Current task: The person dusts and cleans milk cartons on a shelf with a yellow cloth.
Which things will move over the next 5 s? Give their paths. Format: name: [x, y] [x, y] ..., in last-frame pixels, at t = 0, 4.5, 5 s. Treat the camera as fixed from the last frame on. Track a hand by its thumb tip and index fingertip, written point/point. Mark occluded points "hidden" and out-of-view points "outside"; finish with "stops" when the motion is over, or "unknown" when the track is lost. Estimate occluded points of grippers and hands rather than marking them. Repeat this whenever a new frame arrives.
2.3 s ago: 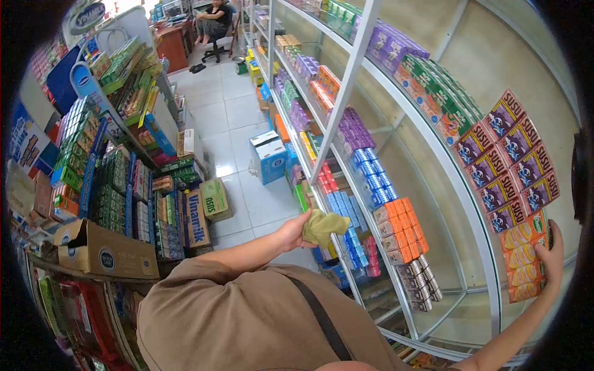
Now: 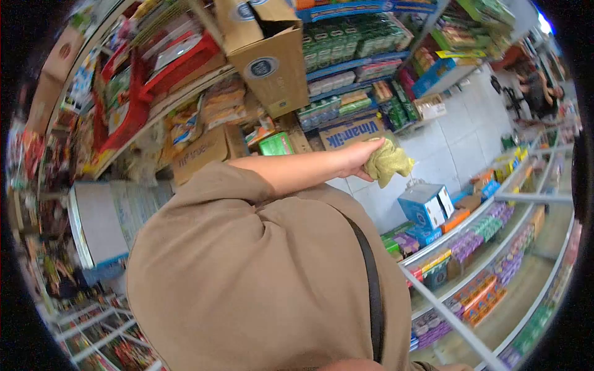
yellow cloth: [388, 161] [271, 1] [270, 1]
left hand: [382, 139]/[389, 152] [267, 6]/[255, 3] [269, 4]/[258, 9]

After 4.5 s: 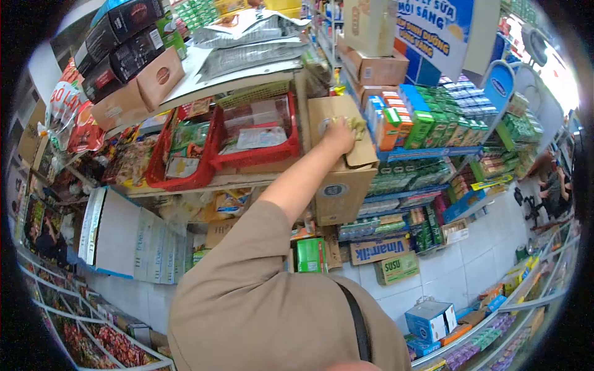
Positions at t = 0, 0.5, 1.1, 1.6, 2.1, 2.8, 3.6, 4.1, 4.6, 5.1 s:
yellow cloth: [355, 127] [356, 128] [358, 196] [363, 246] [375, 212] [355, 201] [336, 217] [346, 188] [352, 212] [350, 165]
left hand: [352, 131]/[341, 123] [355, 132]/[344, 131] [348, 201]/[353, 190] [364, 239]/[365, 242] [373, 191]/[372, 166] [355, 173]/[362, 155] [353, 173]/[363, 156] [354, 173]/[364, 156] [355, 174]/[365, 156] [348, 158]/[353, 152]

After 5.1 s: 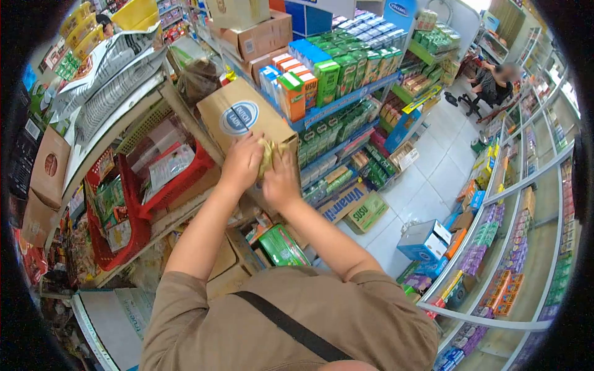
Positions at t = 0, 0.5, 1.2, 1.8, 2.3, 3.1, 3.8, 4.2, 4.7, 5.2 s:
yellow cloth: [267, 153] [253, 132] [235, 103] [231, 102] [217, 114] [268, 154] [333, 220] [351, 201] [324, 211] [336, 229]
orange drink carton with green top: [292, 96] [292, 96] [292, 96] [292, 96] [292, 96] [292, 96] [291, 89] [335, 177] [299, 196] [317, 209]
left hand: [260, 148]/[263, 138] [251, 145]/[237, 127] [257, 146]/[234, 123] [259, 107]/[247, 96] [241, 113]/[239, 112] [266, 130]/[259, 130] [299, 95]/[278, 68] [341, 196]/[331, 168] [303, 212]/[301, 183] [319, 230]/[320, 193]
right hand: [267, 172]/[265, 150] [244, 154]/[244, 150] [246, 107]/[251, 87] [260, 165]/[260, 141] [262, 164]/[266, 146] [259, 169]/[272, 132] [354, 213]/[347, 203] [329, 222]/[356, 184] [315, 237]/[314, 217] [315, 248]/[345, 200]

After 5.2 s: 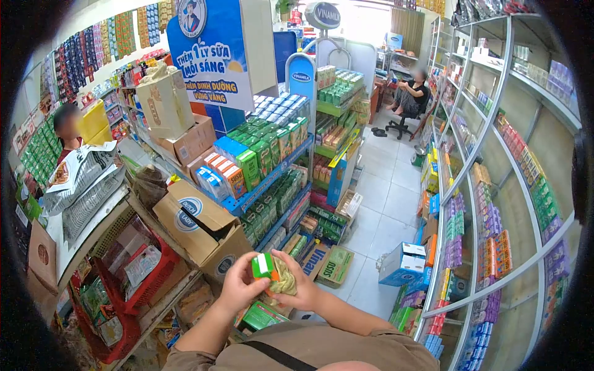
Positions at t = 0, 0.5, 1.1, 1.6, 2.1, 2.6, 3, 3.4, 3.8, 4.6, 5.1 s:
yellow cloth: [283, 277] [293, 291] [295, 282] [295, 267] [285, 286] [280, 270] [300, 278] [274, 277] [268, 265] [274, 255] [258, 294]
orange drink carton with green top: [265, 268] [277, 284] [278, 295] [285, 294] [278, 298] [251, 277] [277, 269] [260, 273] [271, 280] [256, 273] [252, 266]
left hand: [269, 281]/[261, 255] [277, 302]/[272, 269] [275, 310]/[273, 280] [280, 308]/[280, 279] [277, 307]/[278, 282] [258, 292]/[235, 267] [271, 289]/[253, 261] [264, 279]/[244, 258] [276, 288]/[254, 261] [238, 276]/[239, 249] [233, 282]/[247, 255]
right hand: [274, 297]/[280, 253] [290, 306]/[281, 265] [294, 293]/[288, 275] [298, 276]/[293, 262] [291, 311]/[277, 280] [273, 298]/[262, 294] [286, 285]/[289, 258] [272, 282]/[268, 264] [268, 278]/[260, 260] [276, 266]/[281, 241] [255, 297]/[257, 267]

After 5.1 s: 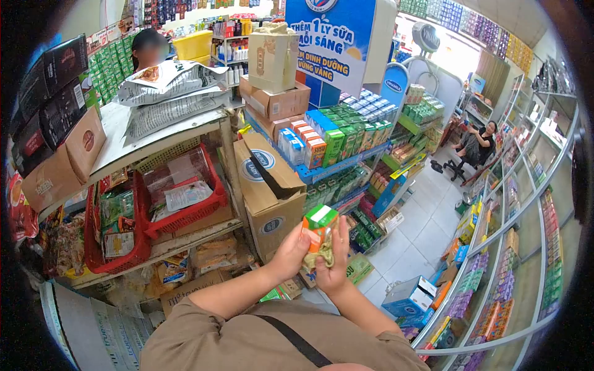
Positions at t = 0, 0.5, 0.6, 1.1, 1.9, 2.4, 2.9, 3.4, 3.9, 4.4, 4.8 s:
yellow cloth: [321, 254] [320, 251] [320, 255] [293, 239] [249, 255] [242, 256] [260, 252] [311, 265] [332, 235] [319, 245] [307, 237]
orange drink carton with green top: [318, 229] [297, 249] [295, 254] [298, 270] [309, 156] stops
green soy milk carton: [333, 147] [333, 147] [333, 147] [333, 147] [333, 147] [331, 147] [347, 143] [289, 251] [278, 237] [303, 244] [293, 222]
left hand: [306, 234]/[320, 217] [275, 227]/[316, 229] [271, 231]/[306, 236] [297, 246]/[302, 255] [240, 236]/[245, 242] [233, 238]/[237, 244] [254, 246]/[257, 239] [291, 262]/[291, 244] [286, 246]/[281, 232] [295, 244]/[304, 237] [286, 231]/[292, 220]
right hand: [315, 257]/[334, 227] [318, 248]/[323, 222] [325, 248]/[331, 217] [313, 275]/[304, 241] [313, 160]/[305, 139] [336, 149]/[329, 130] [351, 148]/[359, 129] [300, 235]/[300, 220] [346, 242]/[348, 237] [312, 257]/[321, 239] [296, 261]/[306, 239]

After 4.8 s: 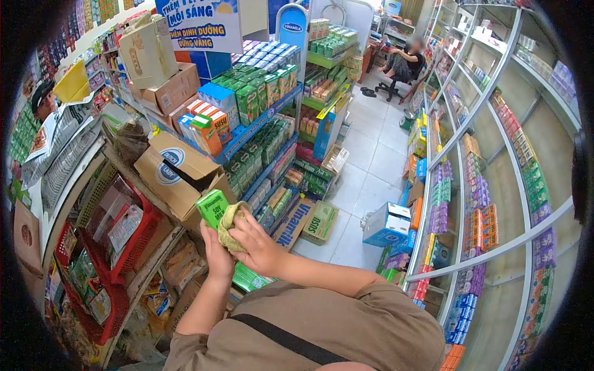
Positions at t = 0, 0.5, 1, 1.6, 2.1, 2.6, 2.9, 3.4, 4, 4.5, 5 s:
yellow cloth: [232, 225] [242, 225] [234, 219] [237, 221] [247, 235] [227, 229] [236, 234] [227, 226] [236, 246] [221, 236] [217, 239]
green soy milk carton: [216, 213] [221, 218] [232, 232] [230, 242] [228, 243] [236, 240] [241, 248] [248, 224] [238, 223] [236, 228] [250, 230]
left hand: [211, 228]/[215, 212] [222, 227]/[221, 210] [229, 230]/[234, 214] [223, 254]/[236, 217] [223, 254]/[232, 214] [254, 253]/[238, 226] [259, 257]/[246, 234] [257, 249]/[241, 233] [219, 228]/[216, 214] [222, 236]/[214, 220] [210, 229]/[207, 224]
right hand: [234, 253]/[230, 229] [240, 242]/[242, 214] [238, 242]/[237, 212] [238, 239]/[236, 207] [243, 232]/[245, 206] [253, 238]/[247, 222] [255, 235]/[253, 224] [257, 220]/[263, 205] [255, 240]/[254, 212] [254, 253]/[239, 225] [273, 244]/[251, 225]

